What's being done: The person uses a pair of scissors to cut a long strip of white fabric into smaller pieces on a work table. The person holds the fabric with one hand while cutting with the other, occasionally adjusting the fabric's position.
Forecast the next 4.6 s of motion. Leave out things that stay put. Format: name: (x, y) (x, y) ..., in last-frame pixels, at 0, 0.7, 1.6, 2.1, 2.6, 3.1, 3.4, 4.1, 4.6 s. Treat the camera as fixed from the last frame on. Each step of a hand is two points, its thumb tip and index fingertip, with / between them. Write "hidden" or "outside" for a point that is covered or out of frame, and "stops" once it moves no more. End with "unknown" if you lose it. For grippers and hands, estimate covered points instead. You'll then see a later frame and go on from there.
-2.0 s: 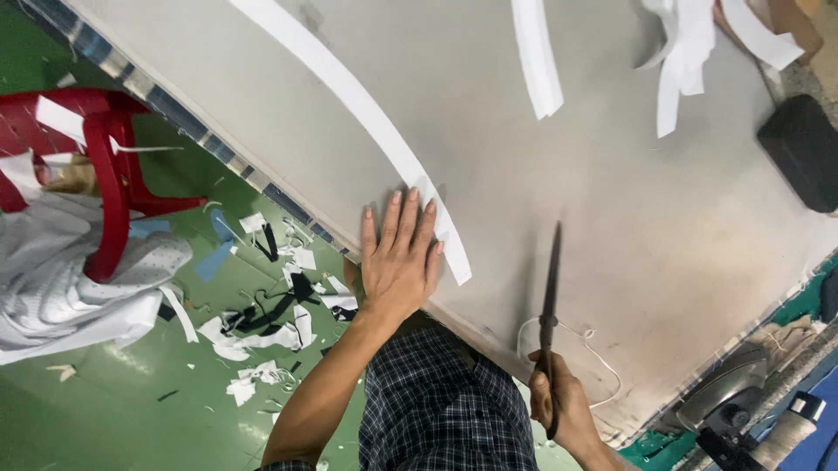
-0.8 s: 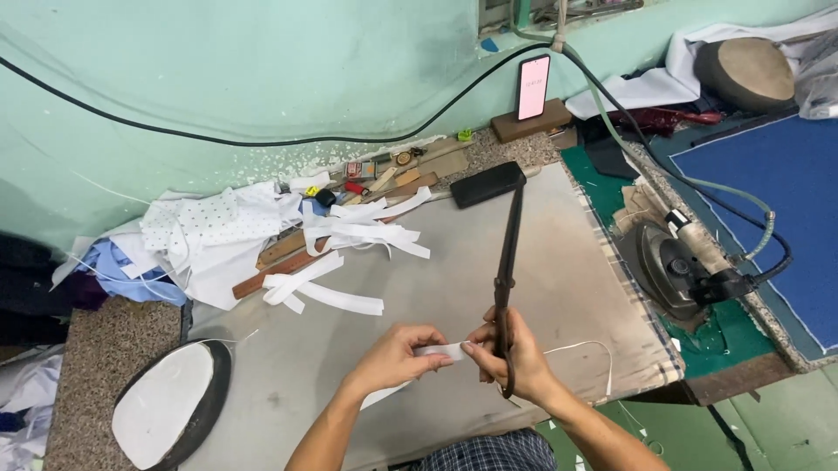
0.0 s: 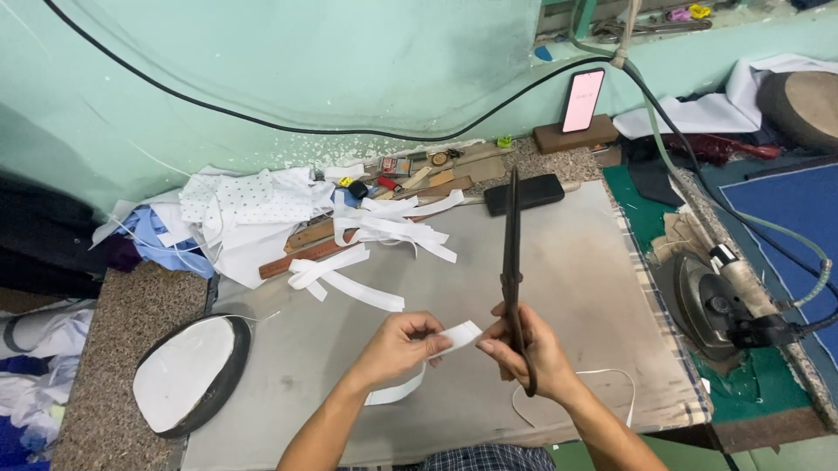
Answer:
large dark tailor scissors: (512, 280) (467, 354) (465, 355) (465, 354) (465, 355) (466, 356) (464, 357) (465, 357) (495, 336)
long white fabric strip: (424, 358) (402, 307) (407, 310) (408, 312) (406, 313) (404, 315) (404, 316) (405, 316) (417, 311)
left hand: (452, 339)/(446, 346) (417, 282)/(422, 284) (418, 279)/(415, 289) (419, 282)/(417, 292) (418, 283)/(415, 293) (415, 285)/(412, 295) (415, 286)/(412, 295) (416, 286)/(413, 295) (427, 287)/(427, 302)
right hand: (484, 343)/(493, 320) (482, 415)/(460, 389) (472, 407)/(464, 394) (470, 402)/(464, 394) (474, 406)/(464, 397) (481, 411)/(467, 398) (473, 411)/(459, 398) (477, 410)/(465, 401) (478, 390)/(482, 367)

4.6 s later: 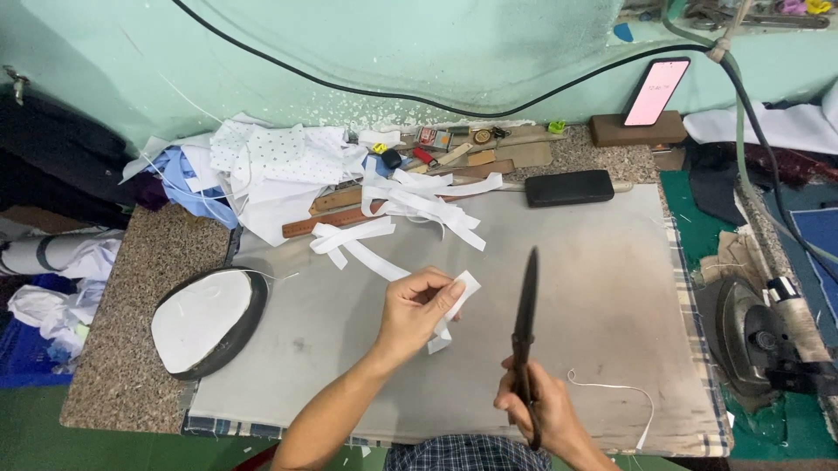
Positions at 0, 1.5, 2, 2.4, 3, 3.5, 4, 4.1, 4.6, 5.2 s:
large dark tailor scissors: (522, 343) (482, 359) (484, 359) (486, 361) (489, 364) (490, 363) (490, 363) stops
long white fabric strip: (448, 310) (443, 307) (444, 310) (439, 307) (431, 312) stops
left hand: (462, 287)/(460, 302) (440, 284)/(440, 295) (441, 286)/(443, 296) (442, 282)/(438, 296) (440, 290)/(433, 302) stops
right hand: (496, 397)/(503, 372) (483, 415)/(477, 409) (478, 413)/(479, 405) (495, 413)/(476, 411) (491, 421)/(486, 406) (491, 424)/(489, 404) (491, 416)/(495, 409) (494, 418)/(493, 408) stops

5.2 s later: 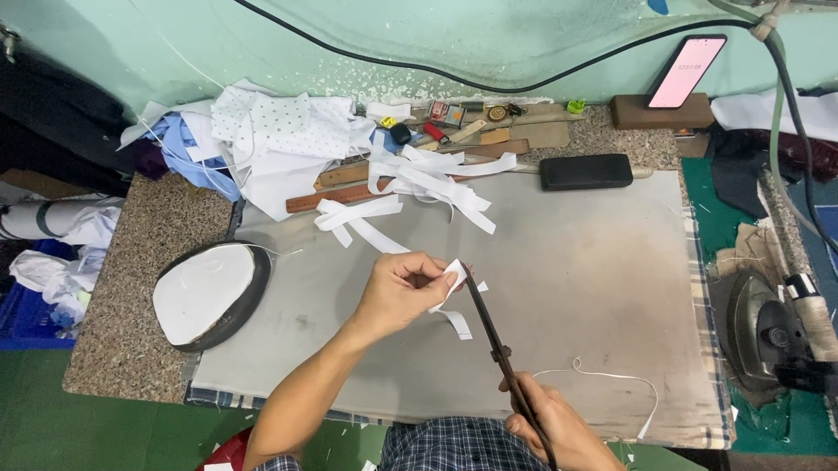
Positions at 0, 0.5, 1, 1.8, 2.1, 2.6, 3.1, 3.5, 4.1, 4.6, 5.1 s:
large dark tailor scissors: (501, 356) (498, 353) (478, 350) (584, 281) (688, 169) (563, 272) (545, 297) (484, 351) (481, 346) stops
long white fabric strip: (441, 298) (445, 295) (450, 291) (521, 314) (536, 284) (430, 307) (413, 286) (412, 263) stops
left hand: (453, 279)/(446, 289) (452, 276)/(445, 290) (442, 274)/(444, 289) (509, 319)/(517, 273) (544, 404)/(551, 419) (404, 285)/(442, 261) (450, 289)/(452, 289) (441, 263)/(451, 254) (437, 257)/(445, 255) stops
right hand: (502, 410)/(497, 398) (503, 409)/(493, 396) (482, 406)/(472, 400) (510, 330)/(544, 312) (563, 226)/(611, 214) (500, 332)/(527, 318) (510, 351)/(516, 317) (490, 411)/(468, 388) (485, 401)/(470, 384) (478, 400)/(467, 389) (473, 401)/(465, 390)

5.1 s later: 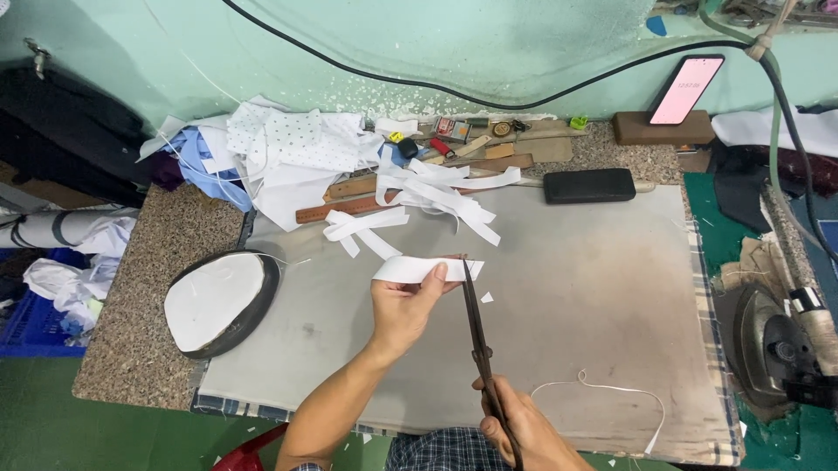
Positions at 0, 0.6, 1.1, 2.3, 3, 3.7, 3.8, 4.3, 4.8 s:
large dark tailor scissors: (482, 355) (482, 355) (483, 354) (490, 362) (493, 361) (551, 315) (556, 310) (514, 329) (490, 360)
long white fabric strip: (412, 270) (412, 269) (412, 271) (414, 272) (415, 272) (472, 308) (478, 310) (445, 283) (431, 269)
left hand: (444, 270)/(451, 268) (445, 270)/(452, 268) (444, 271)/(450, 270) (444, 286)/(449, 287) (445, 287)/(446, 289) (493, 330)/(494, 333) (497, 333)/(500, 333) (455, 289)/(462, 284) (440, 274)/(440, 279)
right hand: (478, 408)/(469, 398) (480, 410)/(470, 394) (481, 416)/(473, 392) (502, 422)/(482, 405) (500, 421)/(486, 405) (495, 371)/(518, 342) (497, 354)/(521, 332) (501, 389)/(496, 358) (500, 417)/(482, 400)

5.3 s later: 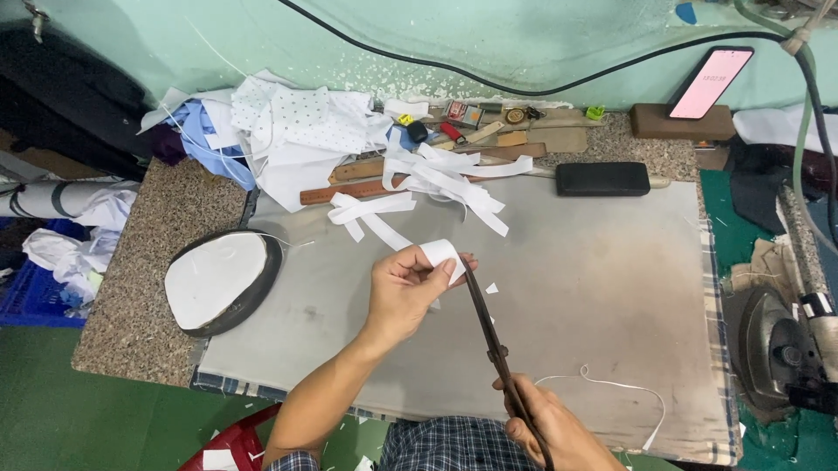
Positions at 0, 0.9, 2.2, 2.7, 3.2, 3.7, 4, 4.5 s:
large dark tailor scissors: (498, 355) (501, 353) (504, 353) (503, 355) (504, 355) (475, 347) (481, 342) (493, 341)
left hand: (452, 264)/(450, 274) (457, 265)/(450, 281) (458, 268)/(451, 280) (456, 269)/(445, 288) (457, 270)/(452, 281) (434, 258)/(443, 256) (444, 253)/(450, 261) (459, 256)/(460, 268)
right hand: (505, 411)/(491, 394) (496, 410)/(495, 391) (507, 409)/(503, 398) (518, 412)/(499, 398) (507, 406)/(505, 398) (485, 407)/(466, 391) (489, 403)/(471, 389) (502, 399)/(481, 388)

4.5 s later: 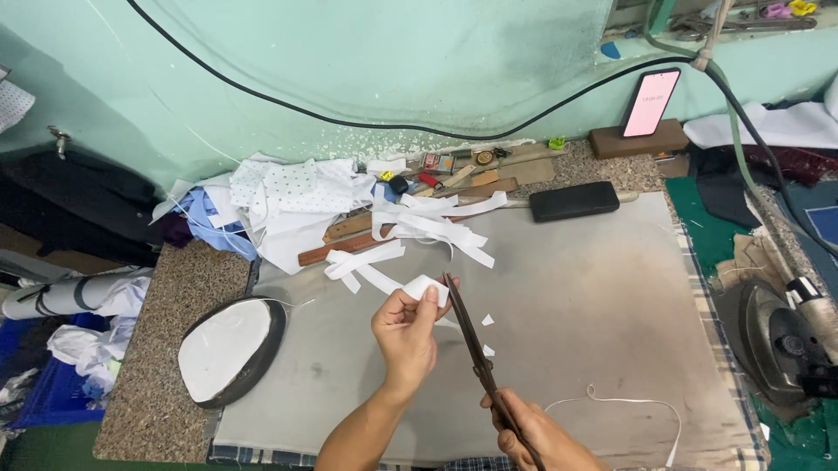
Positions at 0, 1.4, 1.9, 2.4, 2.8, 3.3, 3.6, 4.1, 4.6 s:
right hand: (498, 426)/(479, 418) (493, 418)/(484, 407) (490, 417)/(483, 407) (492, 420)/(492, 408) (510, 418)/(486, 413) (501, 421)/(494, 406) (511, 420)/(493, 412) (503, 418)/(500, 414) (504, 429)/(500, 427)

